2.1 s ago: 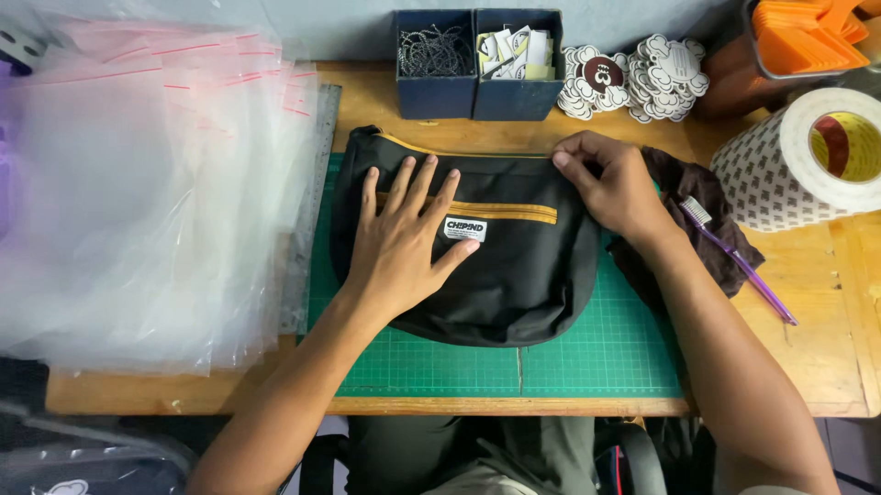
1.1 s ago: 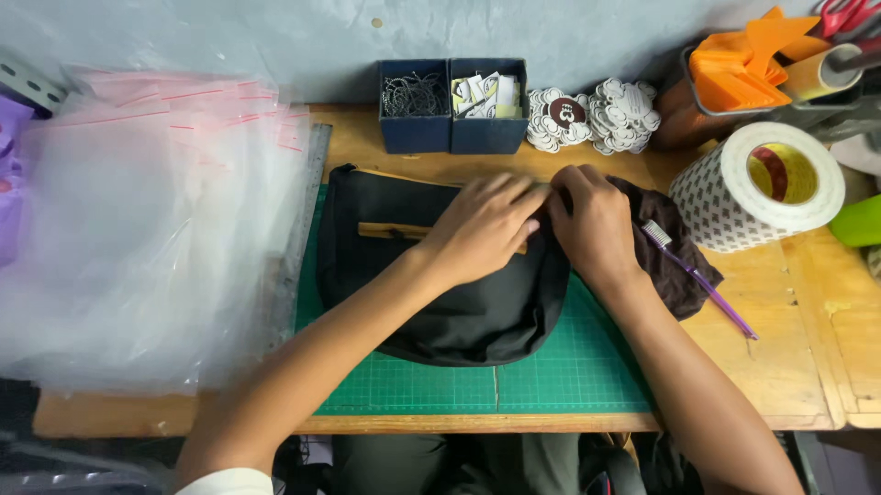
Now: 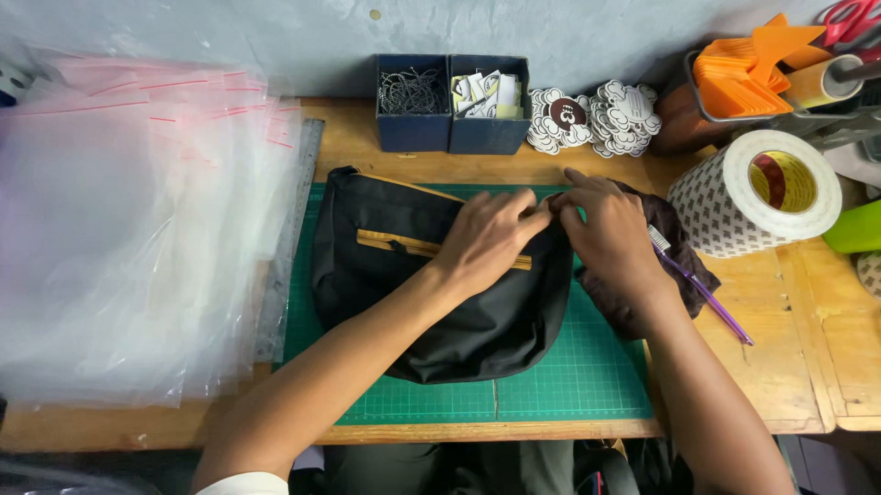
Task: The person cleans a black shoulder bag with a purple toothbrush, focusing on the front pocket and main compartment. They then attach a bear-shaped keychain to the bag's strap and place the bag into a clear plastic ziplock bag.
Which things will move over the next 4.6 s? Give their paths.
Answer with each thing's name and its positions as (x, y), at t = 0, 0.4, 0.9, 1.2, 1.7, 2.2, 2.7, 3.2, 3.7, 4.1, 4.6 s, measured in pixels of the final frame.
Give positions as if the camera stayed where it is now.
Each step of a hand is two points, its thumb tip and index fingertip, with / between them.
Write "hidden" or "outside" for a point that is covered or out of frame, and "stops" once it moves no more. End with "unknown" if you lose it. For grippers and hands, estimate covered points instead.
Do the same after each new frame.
left hand: (531, 222)/(544, 217) (522, 224)/(521, 219) (526, 227)/(532, 221) (526, 228)/(534, 222) (527, 223)/(532, 219) (533, 231)/(536, 229) (546, 220)/(536, 213) (538, 214)/(537, 201) (541, 200)/(533, 201) stops
right hand: (562, 207)/(557, 211) (549, 213)/(545, 205) (549, 203)/(560, 204) (545, 215)/(555, 213) (547, 188)/(554, 206) (549, 198)/(548, 197) (549, 191)/(544, 192) (547, 195)/(555, 191) (542, 184)/(543, 187) (495, 97)/(490, 85) (455, 111)/(458, 111)

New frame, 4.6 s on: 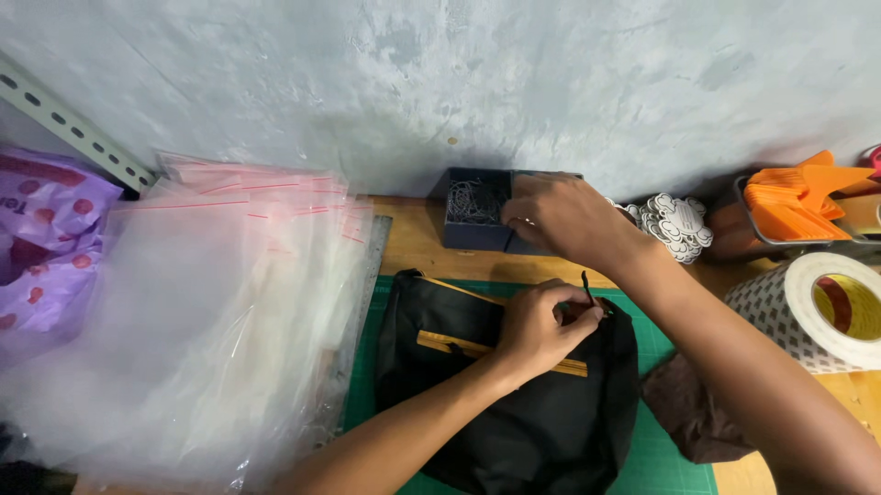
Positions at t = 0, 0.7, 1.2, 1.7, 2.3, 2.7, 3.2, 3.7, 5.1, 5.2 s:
thin grey tag string: hidden hidden (645, 322) (616, 304) (613, 307) (613, 308) (612, 307) (617, 309) (628, 308) (625, 305)
left hand: (601, 309)/(591, 305) (600, 306)/(598, 300) (605, 308)/(600, 304) (601, 303)/(601, 300) (602, 303)/(605, 298) (608, 303)/(610, 298) (606, 314)/(609, 300) (597, 301)/(594, 268) (619, 307)/(621, 298) (617, 305)/(618, 296)
right hand: (519, 224)/(522, 224) (675, 193)/(669, 193) (676, 292)/(678, 281) (625, 304)/(622, 302) (622, 311)/(623, 307) (622, 312)/(620, 310) (619, 312)/(622, 314) (643, 307)/(638, 302) (617, 254)/(621, 226) (625, 248)/(621, 238)

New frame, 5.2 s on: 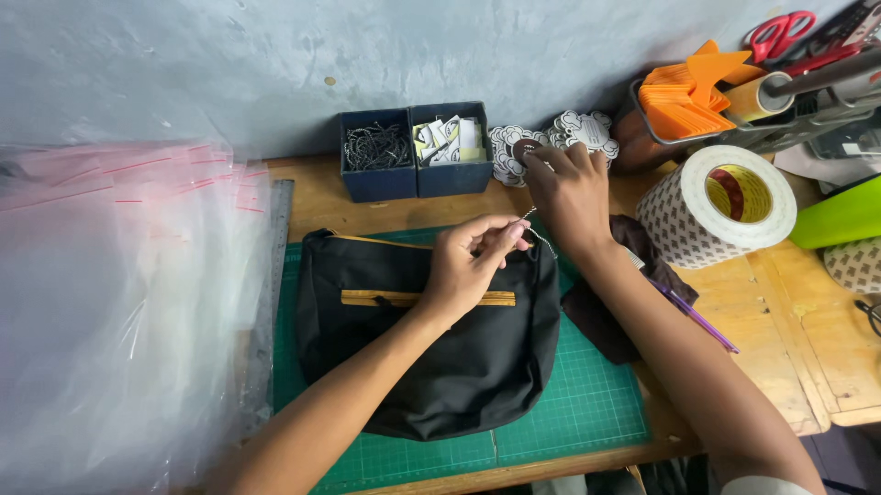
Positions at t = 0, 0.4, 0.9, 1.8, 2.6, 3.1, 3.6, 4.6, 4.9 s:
thin grey tag string: (531, 228) (518, 221) (509, 218) (507, 218) (542, 240) (551, 241) (547, 234) stops
brown and white bear-like skull tag: hidden (570, 160) (574, 212) (534, 257) (538, 264) (536, 260) (532, 254) stops
left hand: (523, 229)/(525, 221) (521, 228)/(526, 220) (513, 223)/(515, 216) (516, 224)/(518, 217) (530, 247)/(530, 234) (524, 242)/(522, 229) (519, 236)/(517, 221) stops
right hand: (533, 172)/(528, 162) (600, 137)/(599, 108) (598, 233)/(592, 191) (545, 244)/(543, 229) (551, 241)/(552, 246) (557, 225)/(559, 238) (557, 228)/(558, 218) (552, 238)/(551, 235) (555, 237)/(546, 234)

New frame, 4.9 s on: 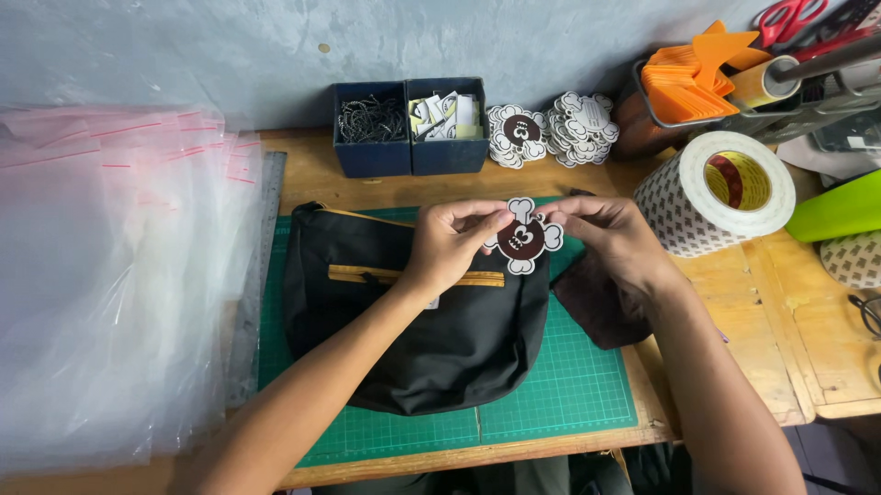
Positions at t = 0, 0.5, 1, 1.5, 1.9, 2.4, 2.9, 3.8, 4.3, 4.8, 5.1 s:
thin grey tag string: (534, 217) (525, 222) (515, 217) (515, 211) (523, 207) (524, 209) (527, 219) (537, 223) (524, 229) (527, 220) (526, 218)
brown and white bear-like skull tag: (522, 237) (523, 240) (516, 259) (517, 255) (524, 249) (522, 245) (525, 245) (521, 257) (506, 262) (507, 229) (506, 227)
left hand: (511, 217)/(509, 203) (513, 223)/(511, 209) (502, 202)/(495, 167) (517, 209)/(513, 174) (519, 210)/(521, 183) (520, 212)/(520, 205) (530, 225)/(526, 225) (538, 231)/(535, 196) (520, 235)/(514, 238) (521, 222)/(522, 214) (518, 222)/(521, 210)
right hand: (547, 217)/(538, 213) (529, 223)/(538, 204) (520, 224)/(522, 210) (503, 219)/(531, 162) (528, 205)/(574, 149) (528, 209)/(571, 162) (565, 199)/(564, 166) (544, 205)/(548, 208) (529, 223)/(532, 228) (532, 225)/(536, 222) (528, 221)/(532, 217)

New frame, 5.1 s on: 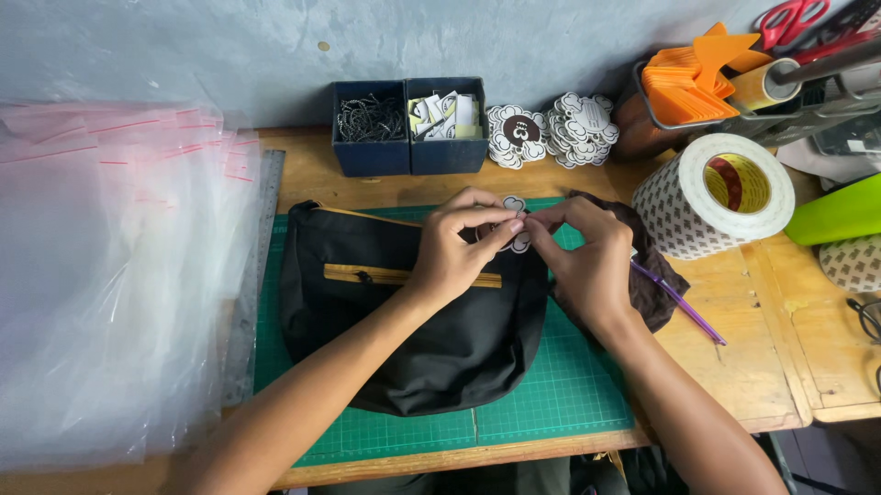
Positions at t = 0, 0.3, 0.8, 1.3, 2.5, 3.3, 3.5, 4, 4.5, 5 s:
thin grey tag string: (524, 219) (522, 216) (534, 215) (523, 218) (518, 222) (556, 206) (526, 238) (518, 237) (509, 236) (509, 236)
brown and white bear-like skull tag: (505, 227) (500, 226) (505, 222) (502, 224) hidden (533, 221) (520, 267) (528, 262) stops
left hand: (517, 223)/(520, 210) (503, 225)/(524, 211) (516, 234)/(530, 219) (504, 217)/(519, 216) (507, 222)/(515, 215) (405, 261)/(397, 223) (387, 246)/(384, 238) (380, 270)/(365, 244) (340, 263)/(331, 223) (184, 272)/(171, 261)
right hand: (527, 222)/(531, 218) (525, 222)/(526, 218) (538, 216)/(537, 218) (528, 225)/(523, 223) (516, 228)/(521, 225) (561, 216)/(561, 188) (543, 240)/(532, 232) (437, 329)/(424, 257) (420, 334)/(400, 270) (279, 272)/(277, 266)

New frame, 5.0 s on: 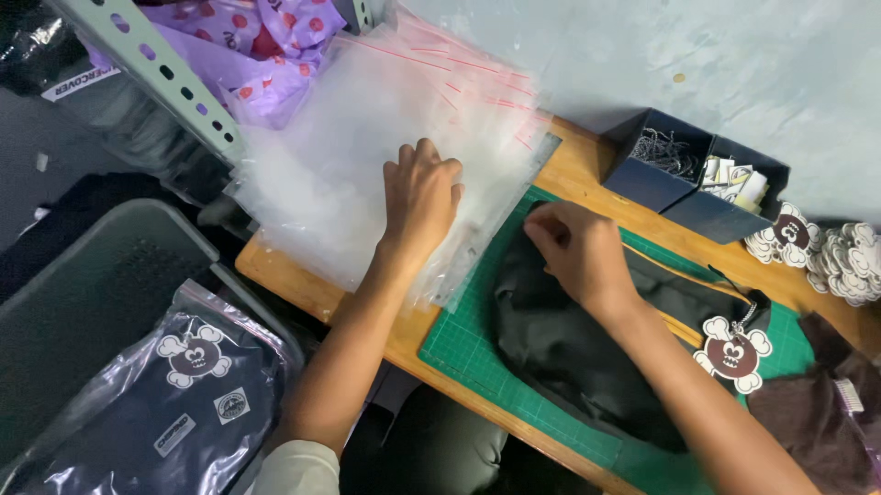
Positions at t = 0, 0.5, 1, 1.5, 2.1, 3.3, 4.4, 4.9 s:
thin grey tag string: (746, 318) (746, 318) (746, 318) (746, 318) (746, 318) (746, 318) hidden (743, 340)
brown and white bear-like skull tag: (732, 355) (732, 355) (732, 355) (732, 355) (732, 355) (732, 355) (725, 386) (735, 371)
clear plastic ziplock bag: hidden (425, 184) (466, 196) (594, 259) (552, 260) (522, 235) (503, 202) (506, 233)
left hand: (456, 191)/(454, 179) (455, 182)/(453, 174) (441, 177)/(445, 173) (539, 264)/(522, 219) (522, 196)/(547, 204) (572, 268)/(562, 265) (524, 250)/(571, 213) (497, 339)/(577, 295)
right hand: (527, 231)/(528, 225) (473, 178)/(489, 178) (517, 146)/(512, 156) (662, 320)/(655, 329) (632, 274)/(649, 247) (594, 256)/(618, 242) (626, 283)/(625, 282) (607, 256)/(634, 234)

